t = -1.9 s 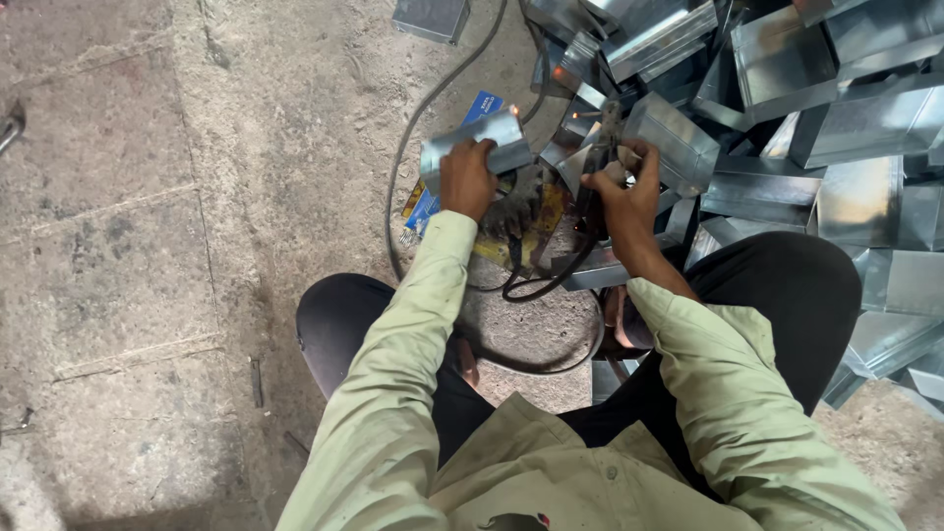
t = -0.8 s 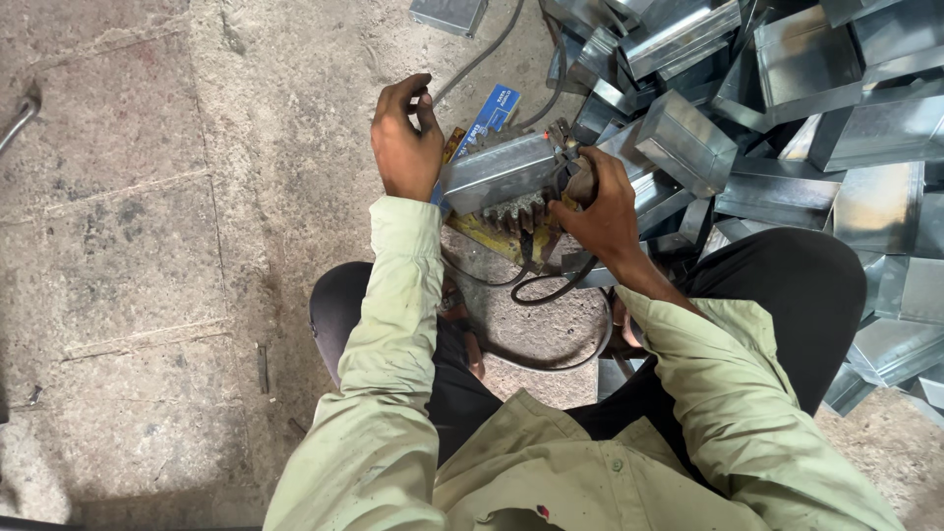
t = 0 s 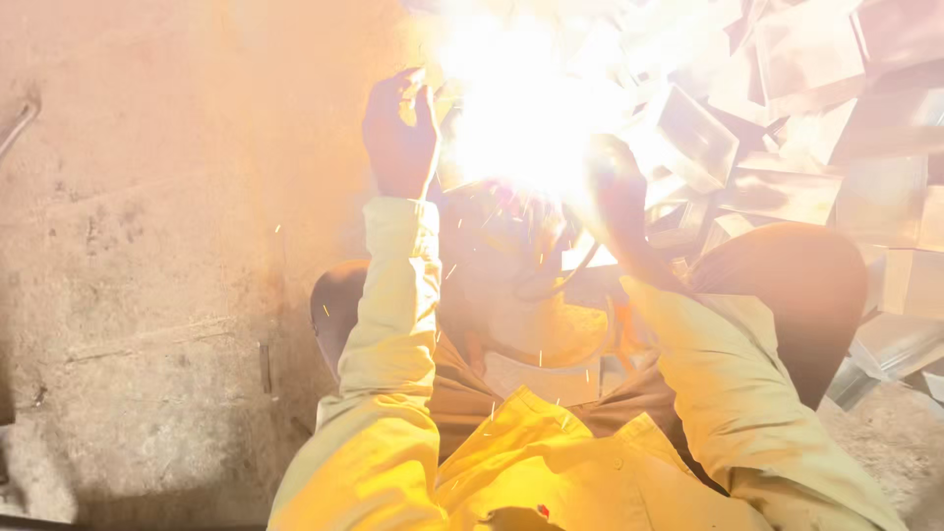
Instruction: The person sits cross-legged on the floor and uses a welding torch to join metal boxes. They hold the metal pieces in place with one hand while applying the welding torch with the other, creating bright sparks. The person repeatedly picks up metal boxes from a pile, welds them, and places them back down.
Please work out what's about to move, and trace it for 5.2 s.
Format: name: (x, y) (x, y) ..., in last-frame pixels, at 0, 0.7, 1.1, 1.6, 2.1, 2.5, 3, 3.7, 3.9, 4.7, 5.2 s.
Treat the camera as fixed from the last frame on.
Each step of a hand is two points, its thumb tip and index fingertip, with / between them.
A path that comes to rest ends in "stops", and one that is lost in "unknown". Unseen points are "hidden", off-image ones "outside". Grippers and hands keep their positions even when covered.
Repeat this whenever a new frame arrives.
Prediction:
welding torch with black cable: (581, 165) (618, 150) (568, 167) (569, 175) (572, 174) (576, 178) (620, 159) (663, 157) (699, 146) (700, 127) (618, 142)
galvanized metal box: (491, 140) (483, 92) (487, 137) (493, 137) (492, 138) (494, 137) (498, 144) hidden hidden hidden hidden
galvanized metal box: (690, 137) (690, 137) (690, 137) (690, 137) (690, 137) (690, 137) (690, 137) (690, 137) (690, 137) (602, 118) (520, 146)
left hand: (423, 89)/(416, 70) (495, 121)/(473, 103) (484, 137)/(479, 137) (486, 136)/(488, 141) (487, 136)/(488, 139) (490, 136)/(487, 147) (489, 145)/(482, 137) outside (605, 82)/(607, 54) (555, 160)/(580, 118) (509, 168)/(504, 121)
right hand: (582, 160)/(595, 138) (615, 160)/(629, 145) (551, 213)/(587, 147) (551, 213)/(589, 156) (558, 215)/(585, 158) (562, 216)/(585, 158) (592, 186)/(641, 139) (678, 148)/(682, 146) (707, 150)/(720, 134) (718, 123)/(727, 109) (582, 172)/(637, 115)

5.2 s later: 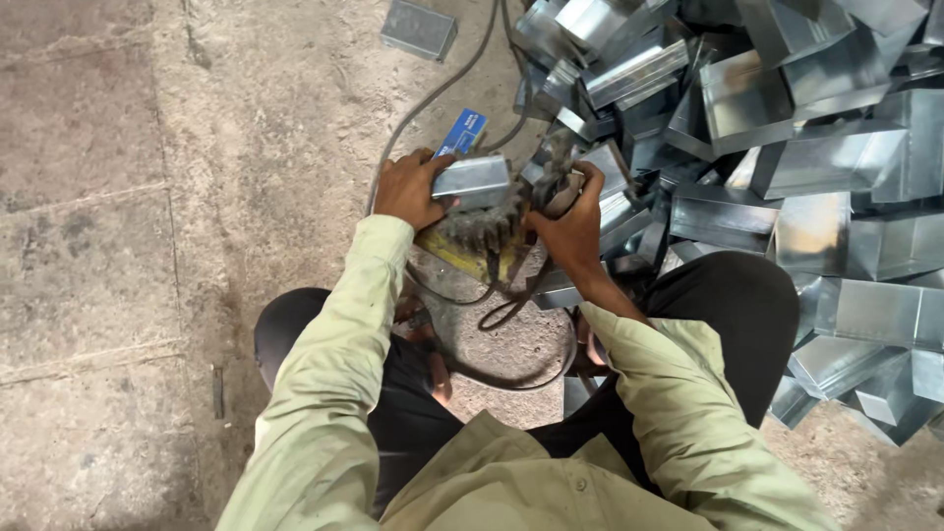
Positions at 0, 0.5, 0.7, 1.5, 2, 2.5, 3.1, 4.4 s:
welding torch with black cable: (558, 186) (528, 196) (528, 194) (528, 196) (527, 192) (542, 189) (538, 193) (520, 193)
galvanized metal box: (465, 184) (460, 183) (456, 182) (452, 187) (452, 187) (452, 187) (449, 138) (453, 168)
left hand: (457, 204)/(452, 158) (452, 203)/(449, 152) (451, 177)/(441, 132) (393, 117)/(390, 105) (397, 120)/(392, 109) (405, 123)/(396, 104) (448, 148)/(437, 140) (445, 162)/(447, 171)
right hand: (524, 212)/(574, 162) (505, 226)/(541, 172) (504, 222)/(540, 168) (506, 223)/(539, 171) (505, 224)/(530, 172) (516, 212)/(556, 166) (511, 219)/(551, 170) (499, 227)/(521, 174)

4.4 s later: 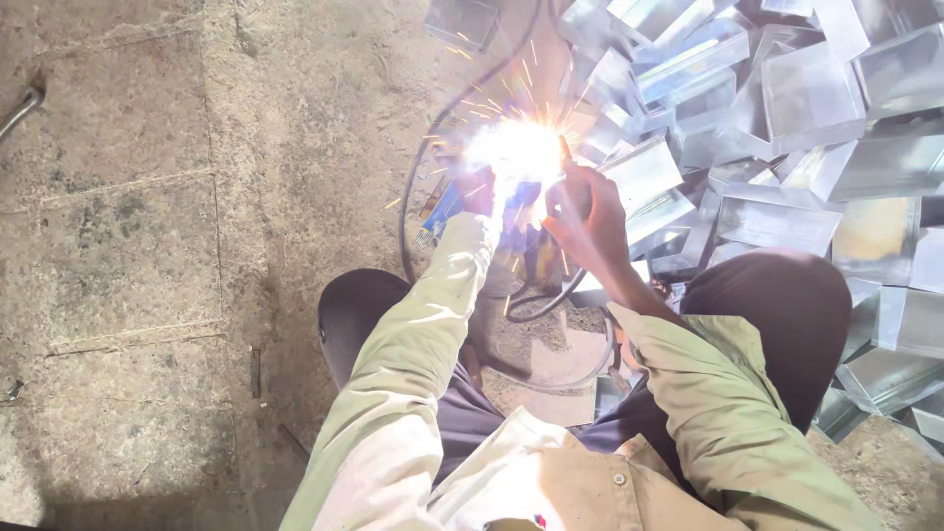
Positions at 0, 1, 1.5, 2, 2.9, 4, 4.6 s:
welding torch with black cable: (572, 186) (606, 183) (600, 184) (588, 191) (589, 192) (629, 171) (585, 195)
galvanized metal box: (499, 159) (501, 167) (511, 185) (520, 178) hidden (517, 113) (497, 162)
left hand: (490, 153)/(491, 162) (522, 198)/(515, 186) (514, 171)/(529, 149) (498, 139)/(507, 102) (414, 87)/(416, 69) (518, 153)/(495, 127) (499, 159)/(492, 158)
right hand: (548, 221)/(574, 167) (575, 207)/(623, 161) (567, 209)/(613, 160) (564, 218)/(596, 165) (565, 207)/(590, 168) (609, 187)/(653, 156) (564, 226)/(598, 172)

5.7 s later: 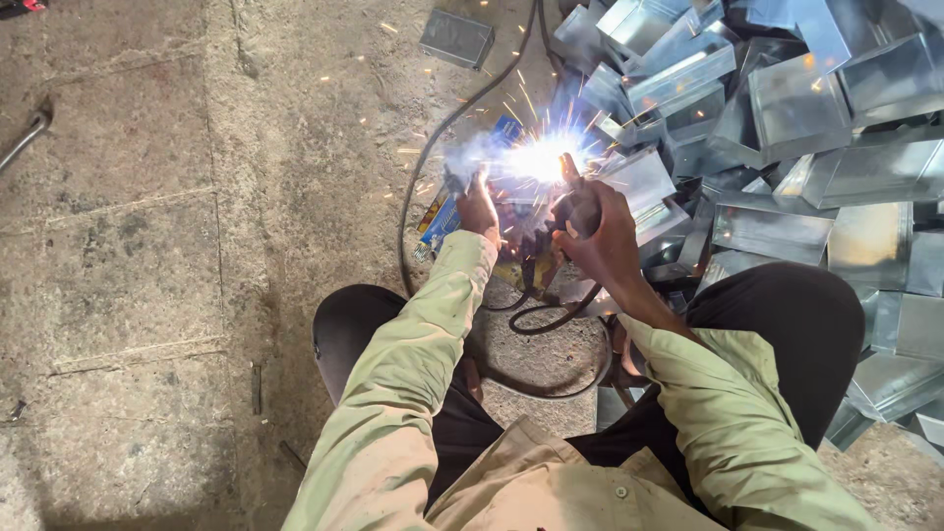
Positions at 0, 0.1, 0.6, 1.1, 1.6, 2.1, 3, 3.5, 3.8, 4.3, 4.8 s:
welding torch with black cable: (578, 204) (581, 203) (602, 192) (619, 189) (642, 187) (654, 177) (615, 175) (577, 197) (569, 189) stops
galvanized metal box: (497, 170) (497, 170) (494, 174) (447, 183) outside outside outside outside hidden hidden hidden
galvanized metal box: (639, 180) (639, 180) (639, 180) (639, 180) (643, 181) (646, 181) (517, 193) (515, 183) (502, 183) stops
left hand: (480, 171)/(489, 170) (477, 170)/(487, 170) (489, 167)/(495, 172) (440, 153)/(433, 153) (563, 94)/(552, 85) (628, 180)/(621, 162) (487, 207)/(503, 176) (491, 189)/(515, 154) (478, 150)/(483, 114) (454, 126)/(461, 102) (449, 125)/(458, 102)
right hand: (555, 235)/(589, 179) (560, 236)/(581, 182) (574, 216)/(613, 171) (587, 212)/(631, 172) (631, 206)/(667, 176) (636, 208)/(676, 169) (596, 195)/(634, 163) (550, 223)/(587, 174) (545, 213)/(576, 165) stops

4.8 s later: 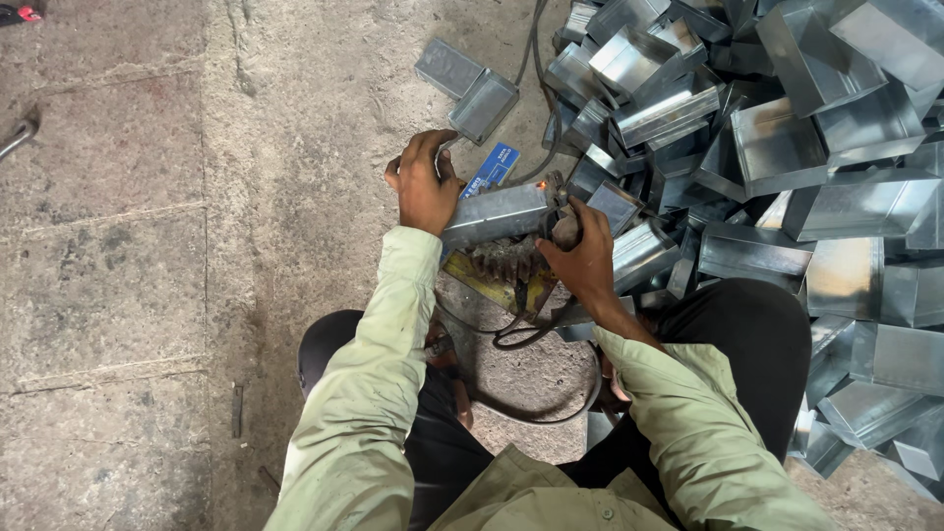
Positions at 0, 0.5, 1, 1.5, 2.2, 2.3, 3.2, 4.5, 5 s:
welding torch with black cable: (562, 221) (563, 223) (579, 215) (578, 226) (570, 239) (570, 241) (574, 241) (584, 231) (573, 220)
galvanized metal box: (496, 215) (496, 215) (496, 215) (496, 168) (495, 197) (495, 198) (496, 197) (491, 210) (501, 213)
left hand: (444, 158)/(454, 136) (441, 159)/(449, 132) (482, 170)/(468, 141) (492, 173)/(475, 160) (489, 193)/(487, 195) (489, 194)/(489, 198) (493, 194)/(492, 199) (502, 207)/(518, 181) (481, 172)/(486, 140)
right hand: (538, 243)/(569, 198) (539, 246)/(568, 197) (554, 232)/(592, 193) (552, 245)/(587, 200) (553, 264)/(580, 219) (554, 265)/(579, 220) (556, 266)/(580, 221) (565, 254)/(594, 214) (553, 241)/(579, 202)

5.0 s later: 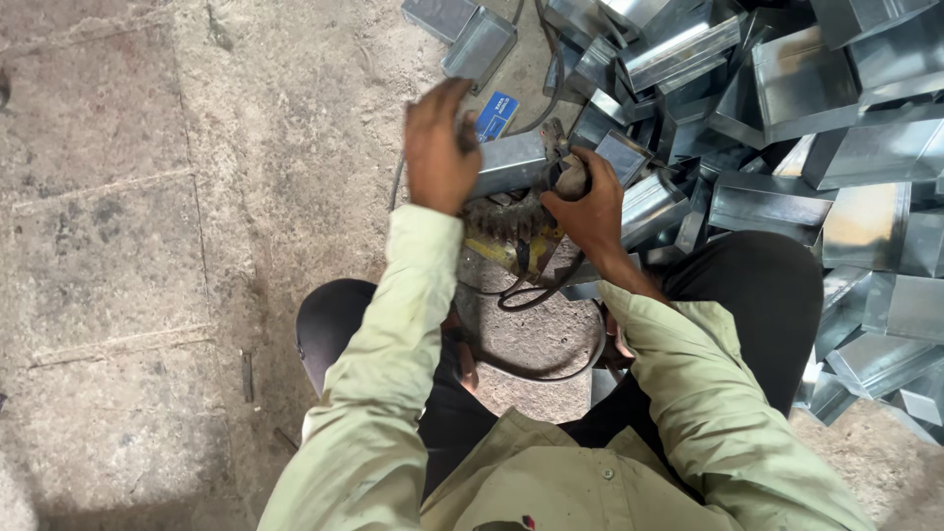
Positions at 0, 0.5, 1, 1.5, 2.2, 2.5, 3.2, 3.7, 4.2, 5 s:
welding torch with black cable: (566, 170) (560, 165) (560, 166) (610, 165) (589, 185) (590, 181) (572, 189) (573, 190) (589, 189) (649, 184)
galvanized metal box: (501, 164) (501, 164) (501, 164) (501, 164) (508, 159) (500, 114) (495, 144) (494, 147) (497, 150) hidden
left hand: (464, 121)/(468, 84) (404, 117)/(405, 95) (407, 117)/(407, 95) (380, 103)/(369, 76) (493, 177)/(487, 133) (490, 128)/(478, 116) (491, 144)/(488, 150) (492, 150)/(488, 156) (490, 150)/(485, 151) outside
right hand: (545, 194)/(572, 150) (542, 191)/(568, 145) (543, 189)/(559, 141) (632, 153)/(624, 152) (583, 185)/(587, 166) (580, 188)/(594, 161) (555, 218)/(584, 170) (554, 220)/(581, 172) (566, 209)/(595, 166) (639, 189)/(669, 162)

